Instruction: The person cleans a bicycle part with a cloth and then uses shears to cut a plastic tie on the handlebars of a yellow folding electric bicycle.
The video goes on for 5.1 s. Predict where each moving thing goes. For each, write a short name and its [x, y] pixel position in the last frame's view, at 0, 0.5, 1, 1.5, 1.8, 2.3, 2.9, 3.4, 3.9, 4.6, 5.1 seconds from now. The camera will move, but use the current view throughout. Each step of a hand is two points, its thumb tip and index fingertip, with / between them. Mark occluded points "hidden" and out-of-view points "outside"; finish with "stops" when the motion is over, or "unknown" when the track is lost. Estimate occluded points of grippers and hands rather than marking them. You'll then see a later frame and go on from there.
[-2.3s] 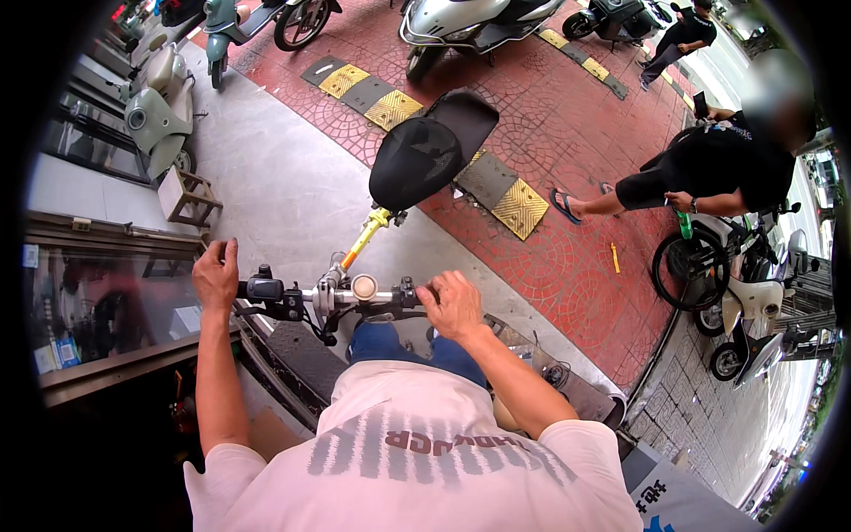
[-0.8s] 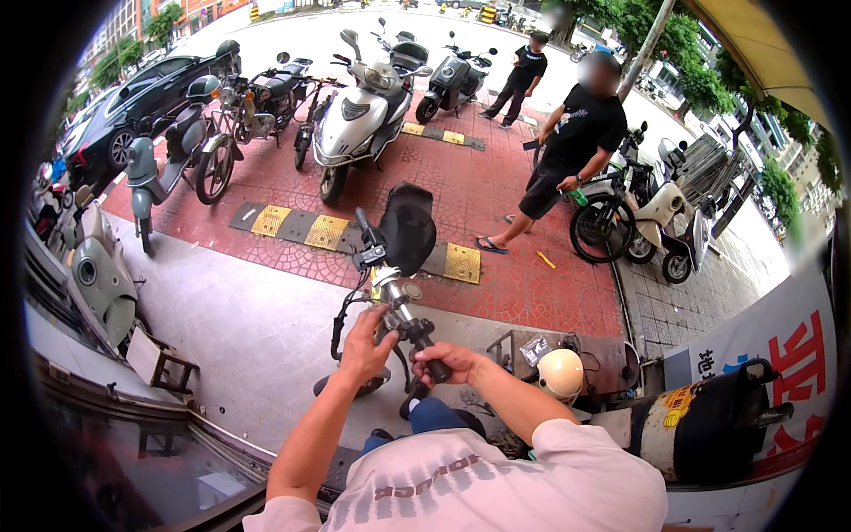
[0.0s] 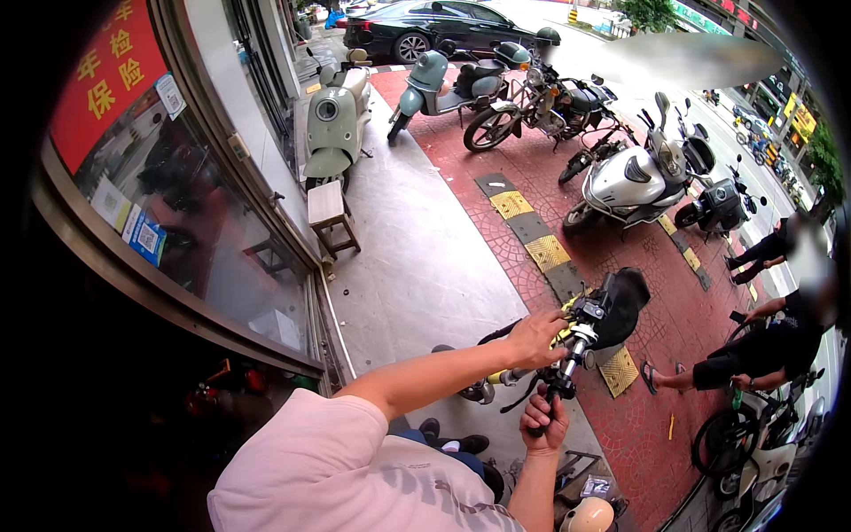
yellow folding electric bicycle: [552, 343] [548, 355] [560, 333] [562, 339] [572, 360] [585, 394] [588, 395] [577, 374] [534, 341] [521, 338] [519, 340]
black handlebar grip: [541, 416] [545, 423] [554, 416] [545, 431] outside [549, 502] [562, 501] [588, 492] hidden hidden hidden
left hand: [562, 351]/[565, 324] [587, 373]/[583, 362] [590, 379]/[588, 367] [588, 381]/[591, 368] [581, 363]/[583, 353] [579, 361]/[574, 347] [587, 370]/[573, 350] [583, 371]/[580, 359] [601, 388]/[594, 374] [609, 400]/[605, 389] [609, 400]/[605, 390]
right hand: [560, 396]/[544, 385] [543, 401]/[541, 407] [538, 419]/[541, 425] [528, 435]/[539, 441] outside [540, 502]/[540, 506] [572, 493]/[581, 495] [562, 473]/[563, 480] [563, 419]/[558, 430] [600, 446]/[580, 454] [599, 448]/[582, 455]

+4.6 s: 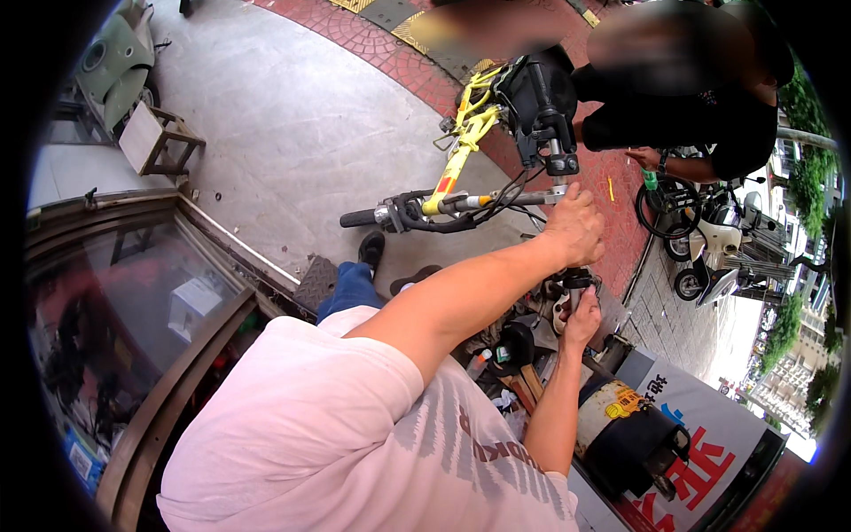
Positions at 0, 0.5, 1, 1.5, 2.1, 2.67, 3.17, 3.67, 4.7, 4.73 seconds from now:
yellow folding electric bicycle: [455, 166] [452, 168] [455, 172] [459, 174] [459, 167] [473, 170] [448, 176] stops
right hand: [594, 288]/[573, 295] [593, 288]/[574, 294] [594, 290]/[573, 296] [586, 293]/[598, 280] [568, 288]/[595, 281] [564, 280]/[593, 277] [570, 284]/[596, 280] stops

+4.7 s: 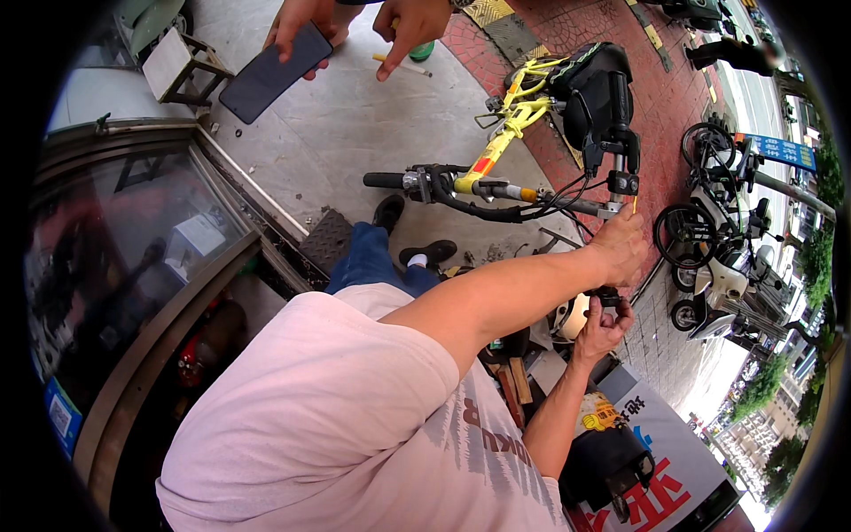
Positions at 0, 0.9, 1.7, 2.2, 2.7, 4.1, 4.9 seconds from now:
yellow folding electric bicycle: [489, 156] [487, 157] [485, 164] [474, 176] [477, 176] [476, 175] [485, 165]
left hand: [634, 270]/[629, 251] [637, 280]/[637, 251] [405, 206]/[397, 204] [415, 179]/[412, 172] [417, 171]/[410, 173] [418, 177]/[411, 178] [438, 224]/[443, 202]
right hand: [595, 298]/[619, 301] [612, 297]/[622, 295] [649, 325]/[651, 312] [419, 214]/[430, 203] [422, 207]/[443, 197] [414, 208]/[421, 199] [471, 202]/[476, 196]

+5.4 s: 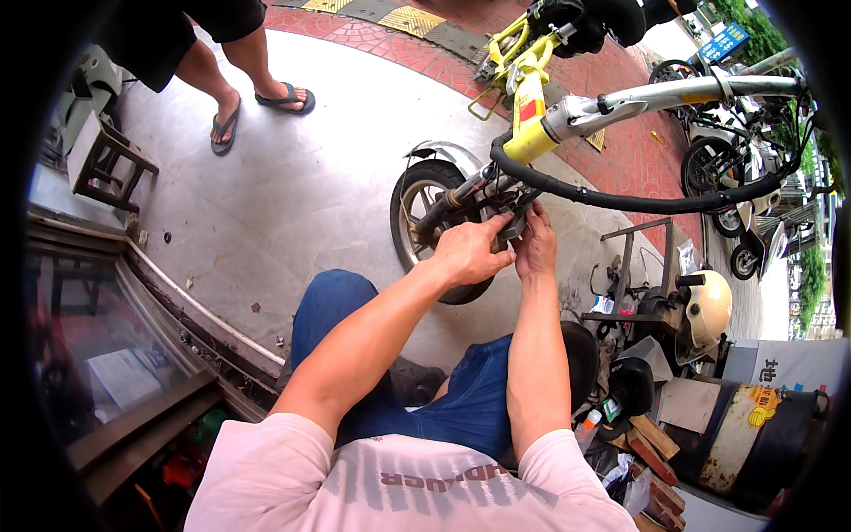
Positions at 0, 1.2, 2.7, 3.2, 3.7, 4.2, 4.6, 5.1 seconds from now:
left hand: [510, 257]/[507, 214] [517, 276]/[522, 260] [441, 208]/[457, 213] [441, 218]/[448, 216] [444, 220]/[444, 213] [454, 234]/[445, 217] [473, 257]/[453, 224] [477, 258]/[456, 227]
right hand: [531, 210]/[530, 196] [527, 212]/[526, 202] [465, 217]/[495, 197] [462, 225]/[489, 210] [457, 223]/[488, 211] [456, 220]/[488, 215] stops

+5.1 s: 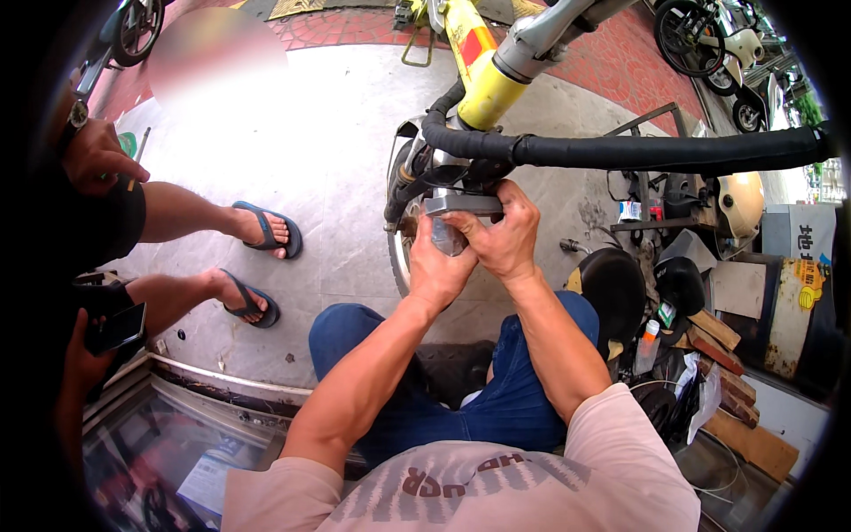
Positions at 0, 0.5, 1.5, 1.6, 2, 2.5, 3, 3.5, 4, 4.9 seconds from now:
yellow folding electric bicycle: [483, 76] [485, 77] [472, 73] [471, 83] [471, 83] [473, 86] [468, 86] [470, 84] [476, 84] [478, 82]
left hand: [481, 238]/[444, 207] [479, 238]/[448, 213] [447, 233]/[426, 203] [430, 233]/[409, 208] [423, 225]/[375, 192] [384, 150]/[401, 168] [375, 150]/[394, 162] [374, 149]/[396, 169] [381, 147]/[395, 168] [400, 136]/[386, 177]
right hand: [443, 215]/[482, 191] [445, 213]/[486, 192] [432, 213]/[462, 184] [452, 210]/[467, 188] [456, 192]/[446, 206] [436, 183]/[441, 207] [430, 183]/[429, 206] [429, 181]/[427, 208] [441, 176]/[440, 204] [457, 164]/[448, 212]

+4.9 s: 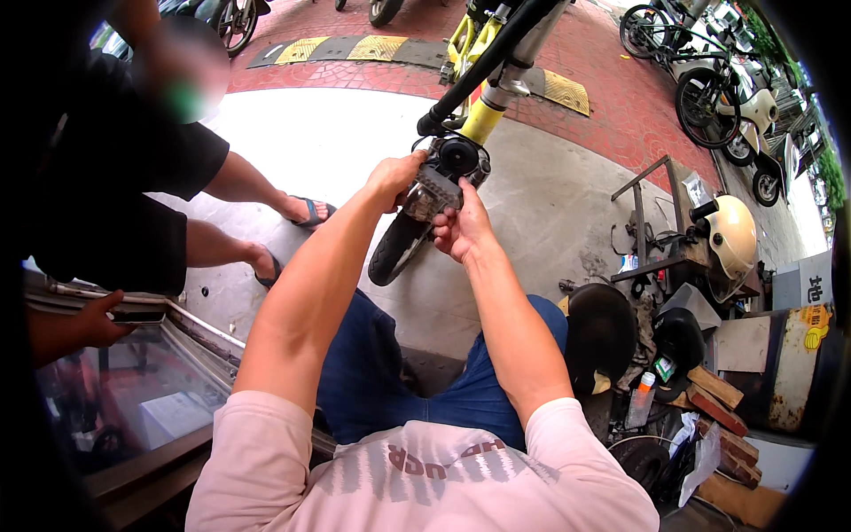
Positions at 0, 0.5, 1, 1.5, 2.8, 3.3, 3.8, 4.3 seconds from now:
yellow folding electric bicycle: [481, 120] [479, 119] [478, 120] [477, 120] [477, 120] [471, 108] [495, 87] [546, 18]
left hand: [425, 153]/[411, 179] [424, 161]/[419, 183] [422, 162]/[421, 184] [423, 161]/[413, 190] [363, 185]/[349, 180] [371, 61]/[359, 43] outside outside
right hand: [462, 178]/[451, 211] [458, 181]/[460, 209] [456, 184]/[459, 207] [455, 185]/[456, 208] [447, 191]/[454, 193] [464, 188]/[476, 180] [480, 173]/[484, 174] [558, 269]/[555, 275]

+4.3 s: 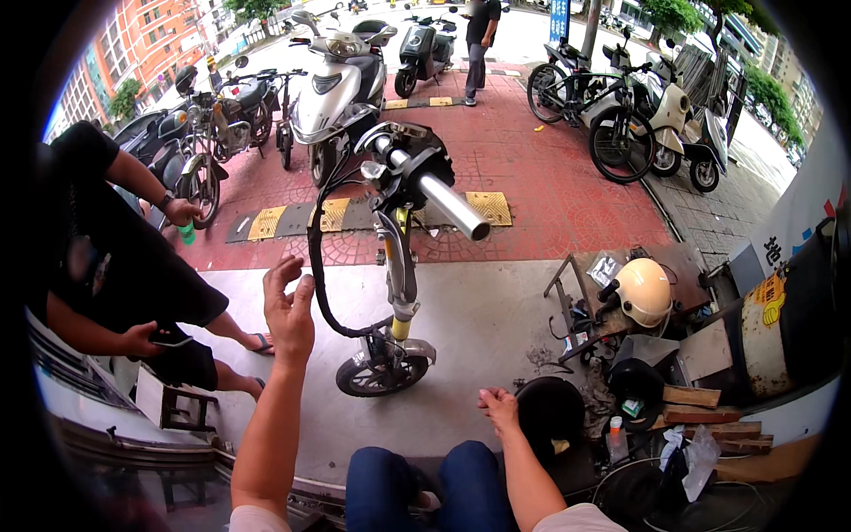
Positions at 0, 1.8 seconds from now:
yellow folding electric bicycle: [400, 306] [319, 235]
left hand: [311, 282]/[305, 267] [472, 239]/[440, 251]
right hand: [482, 394]/[483, 396] [434, 178]/[443, 211]

